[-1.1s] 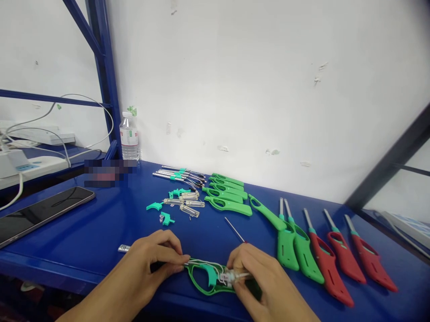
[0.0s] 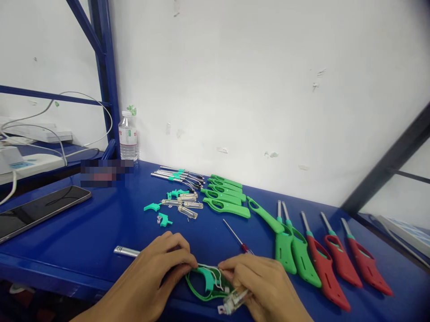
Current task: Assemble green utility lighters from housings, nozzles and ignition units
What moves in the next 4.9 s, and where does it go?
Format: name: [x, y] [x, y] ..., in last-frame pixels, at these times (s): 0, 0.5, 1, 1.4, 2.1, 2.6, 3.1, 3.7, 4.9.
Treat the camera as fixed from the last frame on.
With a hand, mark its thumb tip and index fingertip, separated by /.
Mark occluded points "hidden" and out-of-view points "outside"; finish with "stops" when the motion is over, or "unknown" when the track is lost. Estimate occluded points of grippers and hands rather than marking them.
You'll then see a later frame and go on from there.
clear plastic lighter fuel unit: [234, 301] [233, 290] [223, 276] [222, 261] [221, 254] [236, 248] [217, 238] [215, 238] [224, 257]
right hand: [230, 270]/[240, 296] [240, 264]/[238, 288] [240, 271]/[225, 273] [230, 250]/[222, 269] [213, 255]/[222, 270] [220, 251]/[221, 260] [216, 239]/[214, 257] [218, 235]/[213, 255] [227, 252]/[225, 268]

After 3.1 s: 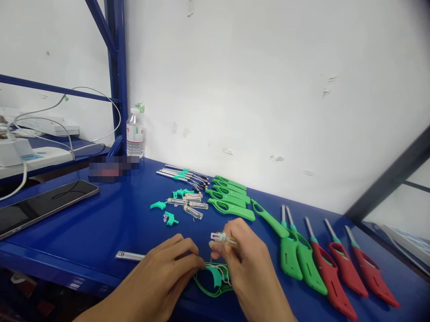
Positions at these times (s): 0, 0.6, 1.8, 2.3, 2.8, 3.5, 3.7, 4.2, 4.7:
open green lighter housing with metal nozzle: [210, 276] [210, 276] [211, 273] [215, 275] [217, 274] stops
clear plastic lighter fuel unit: [225, 239] [224, 239] [230, 259] [239, 257] [241, 257] [243, 257] [243, 259] [243, 260] [242, 264]
left hand: [193, 261]/[209, 273] [192, 262]/[209, 272] [191, 259]/[203, 269] [209, 261]/[220, 258] [215, 251]/[225, 254] [213, 248]/[224, 252] [214, 248]/[226, 255] [218, 248]/[228, 260] [224, 255]/[227, 265]
right hand: [224, 240]/[223, 258] [226, 236]/[222, 256] [233, 254]/[232, 269] [232, 249]/[236, 268] unknown

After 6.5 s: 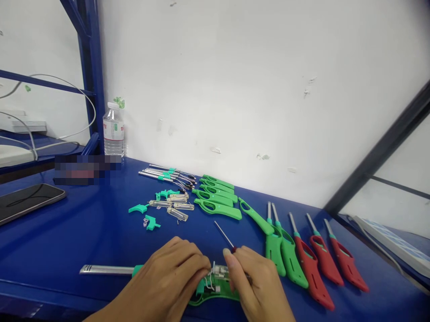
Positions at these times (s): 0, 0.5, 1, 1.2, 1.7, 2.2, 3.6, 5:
clear plastic lighter fuel unit: [225, 272] [225, 273] [224, 273] [224, 273] [228, 272] [227, 273] [230, 276] [227, 280]
left hand: [201, 263]/[212, 274] [200, 263]/[212, 278] [198, 263]/[212, 278] [197, 263]/[212, 278] [201, 259]/[213, 273] [200, 262]/[215, 276] [222, 292]/[221, 267] [195, 288]/[215, 277]
right hand: [225, 251]/[235, 289] [224, 252]/[235, 290] [223, 252]/[234, 290] [224, 252]/[235, 290] [233, 250]/[249, 291] [230, 251]/[243, 291] [223, 277]/[217, 274] [223, 284]/[214, 286]

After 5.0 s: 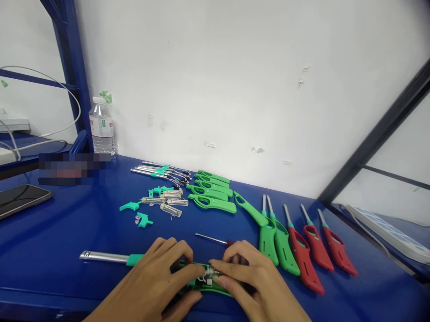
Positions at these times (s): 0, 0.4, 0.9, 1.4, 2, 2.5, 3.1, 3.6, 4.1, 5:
left hand: [188, 282]/[207, 270] [188, 281]/[209, 269] [188, 282]/[205, 276] [186, 283]/[209, 272] [183, 276]/[207, 280] [182, 285]/[208, 274] [191, 277]/[206, 271] [188, 282]/[206, 263] [201, 287]/[205, 264] [198, 284]/[207, 263]
right hand: [216, 276]/[207, 279] [216, 276]/[207, 279] [216, 277]/[205, 276] [216, 277]/[202, 267] [216, 278]/[202, 268] [214, 283]/[201, 272] [216, 277]/[204, 274] [218, 270]/[207, 264] [221, 270]/[207, 261] [220, 273]/[205, 271]

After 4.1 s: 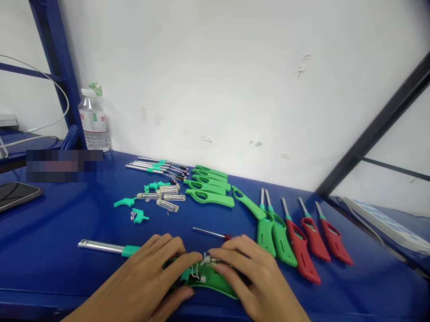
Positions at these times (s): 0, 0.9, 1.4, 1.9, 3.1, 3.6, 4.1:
clear plastic lighter fuel unit: [215, 260] [213, 267] stops
left hand: [196, 282]/[201, 258] [194, 279]/[203, 258] [196, 280]/[205, 260] [183, 279]/[208, 268] [161, 245]/[167, 258] [163, 245]/[162, 252] [166, 260]/[178, 253]
right hand: [217, 264]/[204, 255] [217, 266]/[201, 265] [214, 272]/[201, 267] [217, 267]/[202, 271] [213, 274]/[204, 279] [213, 274]/[200, 274] [213, 275]/[202, 275]

